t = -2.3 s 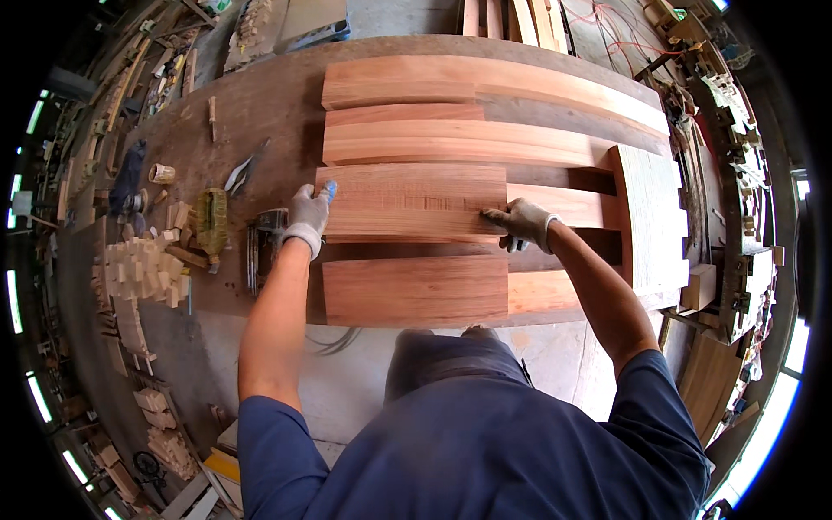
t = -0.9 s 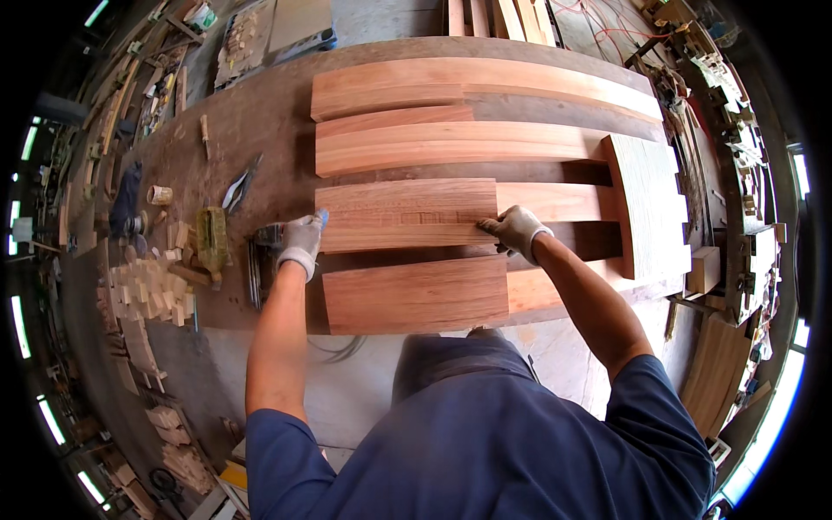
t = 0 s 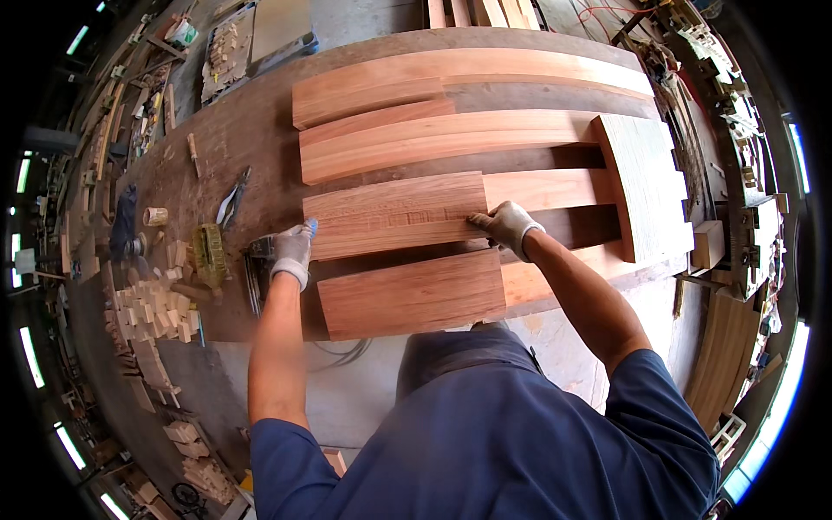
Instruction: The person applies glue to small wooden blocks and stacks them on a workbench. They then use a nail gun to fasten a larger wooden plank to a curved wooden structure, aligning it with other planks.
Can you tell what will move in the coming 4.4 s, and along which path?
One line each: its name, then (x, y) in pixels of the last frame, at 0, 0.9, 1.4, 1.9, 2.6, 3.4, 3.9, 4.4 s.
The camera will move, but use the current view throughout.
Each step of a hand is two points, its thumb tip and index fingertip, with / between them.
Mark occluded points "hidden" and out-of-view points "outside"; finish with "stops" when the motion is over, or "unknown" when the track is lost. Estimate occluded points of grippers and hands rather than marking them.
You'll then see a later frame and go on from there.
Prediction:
short wooden plank with glued underside: (395, 214) (394, 215) (394, 215) (392, 215) (387, 174) (425, 253) (412, 210) (378, 210)
left hand: (313, 220)/(313, 230) (305, 215)/(311, 218) (319, 217)/(311, 232) (316, 218)/(305, 234) (182, 216)/(223, 173) (244, 251)/(274, 201) (236, 243)/(275, 211) (276, 226)/(260, 199)
right hand: (468, 217)/(492, 238) (469, 217)/(488, 222) (470, 215)/(486, 222) (466, 212)/(485, 225) (525, 203)/(539, 176) (547, 253)/(565, 230) (517, 217)/(525, 202) (487, 205)/(490, 215)

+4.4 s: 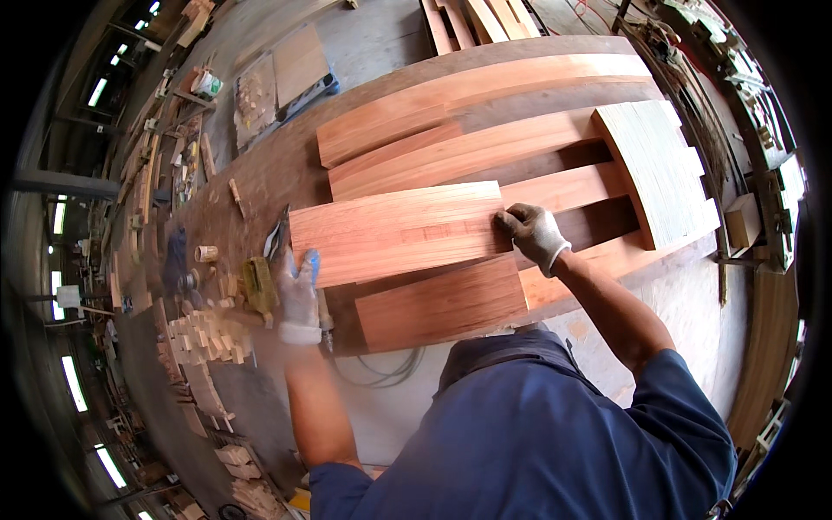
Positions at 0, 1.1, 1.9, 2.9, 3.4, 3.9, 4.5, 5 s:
short wooden plank with glued underside: (399, 231) (421, 233) stops
left hand: (313, 253)/(298, 232) (355, 255)/(347, 247) (356, 260)/(350, 250) (359, 261)/(348, 256) (353, 262)/(346, 257) (357, 261)/(344, 258) (351, 281)/(334, 250) (368, 288)/(357, 243)
right hand: (498, 214)/(504, 223) (500, 214)/(507, 219) (498, 222)/(504, 225) (496, 234)/(505, 242) (494, 234)/(502, 242) (496, 234)/(505, 243) (496, 230)/(506, 240) (493, 257)/(512, 241)

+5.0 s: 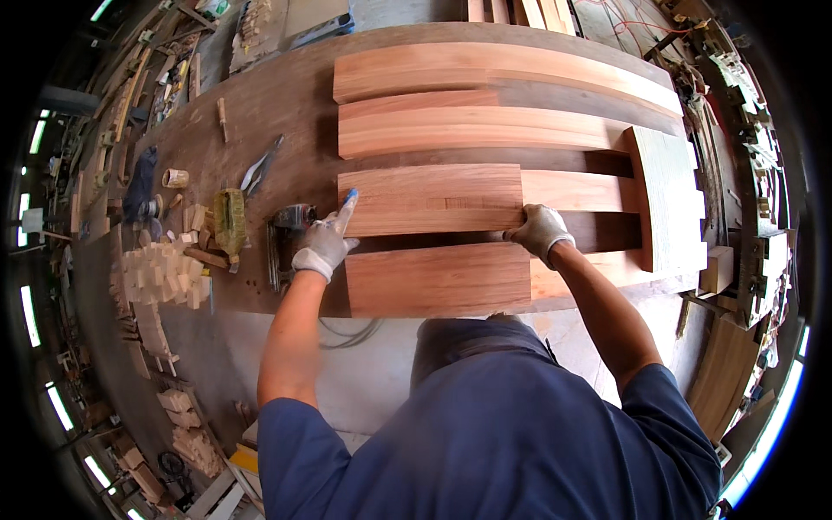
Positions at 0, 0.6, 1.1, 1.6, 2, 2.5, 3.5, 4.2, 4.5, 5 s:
pneumatic nail gun: (286, 240) (286, 240) (286, 240) (286, 240) (286, 240) (286, 240) (293, 248) (457, 89) (429, 119) (437, 102)
long curved plank with raised end block: (508, 278) (508, 278) (508, 278) (522, 277) (524, 281) (555, 283) (540, 280) stops
left hand: (355, 244)/(354, 192) (354, 244)/(352, 195) (342, 243)/(344, 193) (357, 272)/(333, 266) (349, 282)/(331, 271) (398, 285)/(385, 281) (321, 259)/(302, 251) (367, 254)/(341, 221) (384, 239)/(364, 201) (379, 241)/(364, 203)
right hand: (502, 238)/(522, 227) (499, 242)/(520, 236) (512, 232)/(523, 228) (549, 298)/(564, 270) (551, 288)/(547, 247) (579, 298)/(583, 255) (375, 277)/(378, 250) (454, 73)/(458, 81) (441, 127)/(441, 109) (441, 109)/(453, 109)

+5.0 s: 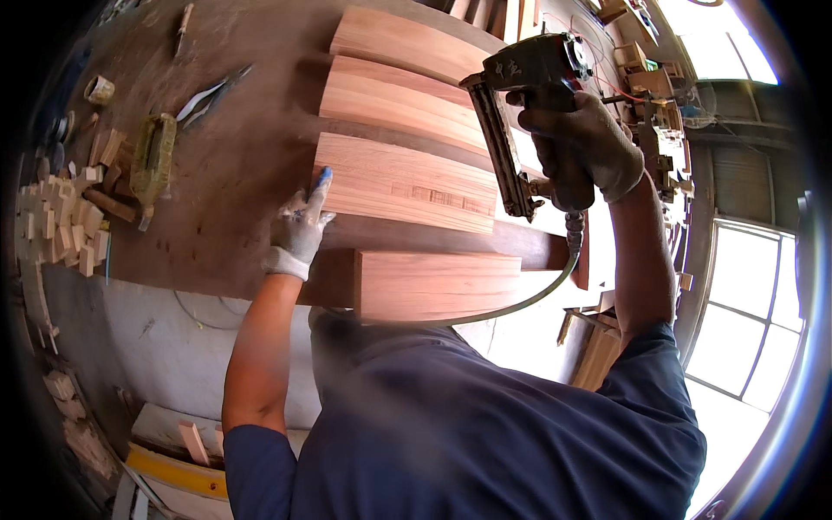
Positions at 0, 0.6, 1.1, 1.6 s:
short wooden plank with glued underside: (406, 183) (406, 183) (416, 195) (419, 195)
pneumatic nail gun: (536, 114) (593, 145) (541, 148) (511, 110)
left hand: (327, 217)/(329, 172) (355, 201)/(349, 154) (389, 163)/(366, 160) (391, 166)/(367, 162)
right hand: (526, 119)/(524, 121) (584, 137)/(580, 145) (525, 169)/(527, 167) (499, 144)/(507, 144)

